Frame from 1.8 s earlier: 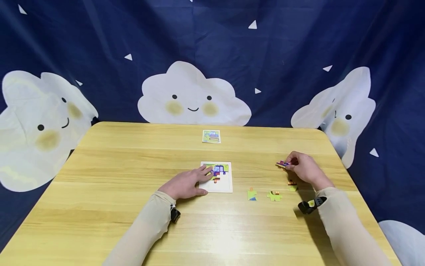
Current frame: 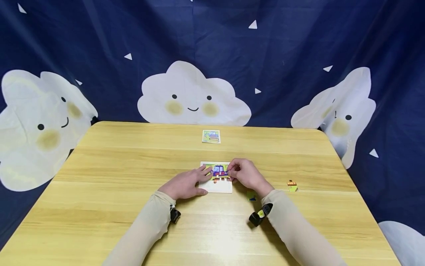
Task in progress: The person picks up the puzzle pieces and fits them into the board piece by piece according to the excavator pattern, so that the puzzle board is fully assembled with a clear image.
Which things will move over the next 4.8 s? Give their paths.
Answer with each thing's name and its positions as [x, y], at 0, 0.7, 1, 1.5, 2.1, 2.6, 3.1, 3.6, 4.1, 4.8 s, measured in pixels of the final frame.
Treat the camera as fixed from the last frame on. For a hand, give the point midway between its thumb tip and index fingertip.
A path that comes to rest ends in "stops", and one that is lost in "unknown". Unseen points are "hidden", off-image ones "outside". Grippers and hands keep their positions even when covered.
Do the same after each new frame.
right hand: [227, 173] [224, 174] [224, 175] [226, 177] [225, 177] [226, 176] [227, 175] [228, 175] [239, 180] [251, 196]

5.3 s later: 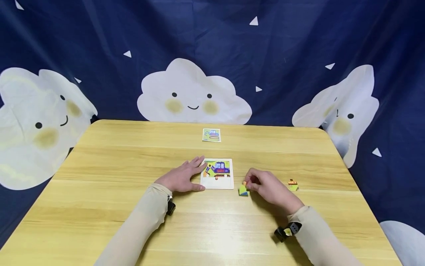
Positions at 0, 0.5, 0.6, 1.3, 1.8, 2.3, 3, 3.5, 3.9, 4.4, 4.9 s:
green and blue corner puzzle piece: [243, 190] [213, 178] [211, 178] [209, 180] stops
right hand: [244, 186] [214, 177] [213, 177] [208, 178] [208, 182] [209, 185] [210, 186] [235, 180] [266, 189] [275, 198] [272, 193]

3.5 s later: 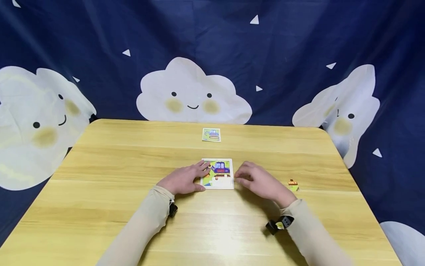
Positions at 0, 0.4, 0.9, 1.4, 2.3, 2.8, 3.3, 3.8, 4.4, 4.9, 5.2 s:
green tabbed edge puzzle piece: [276, 195] [276, 195] [274, 196] [270, 192] [222, 180] [217, 180] stops
right hand: [235, 180] [266, 190] [275, 199] [272, 193] [225, 179] [218, 179] [217, 180] [217, 181] [217, 184] stops

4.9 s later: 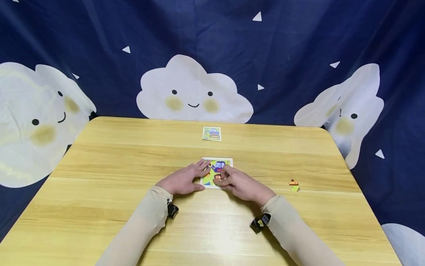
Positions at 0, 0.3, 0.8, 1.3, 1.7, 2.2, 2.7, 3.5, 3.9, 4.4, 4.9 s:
right hand: [216, 185] [216, 186] [219, 184] [220, 186] [219, 185] [216, 186] [216, 187] [220, 187] [220, 188] [238, 180] [291, 182]

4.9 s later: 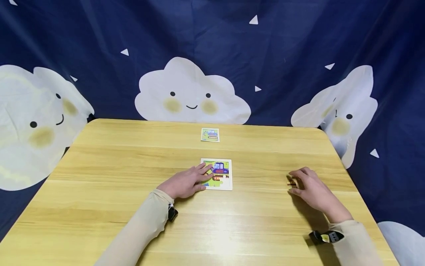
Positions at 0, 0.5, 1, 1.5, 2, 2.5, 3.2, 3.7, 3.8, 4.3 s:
green and orange corner puzzle piece: [292, 185] [292, 185] [288, 182] [252, 184] [230, 181] [225, 181] stops
right hand: [288, 182] [290, 186] [287, 182] [252, 179] [229, 177] [224, 177] [224, 178] [225, 179] [225, 180] [226, 184]

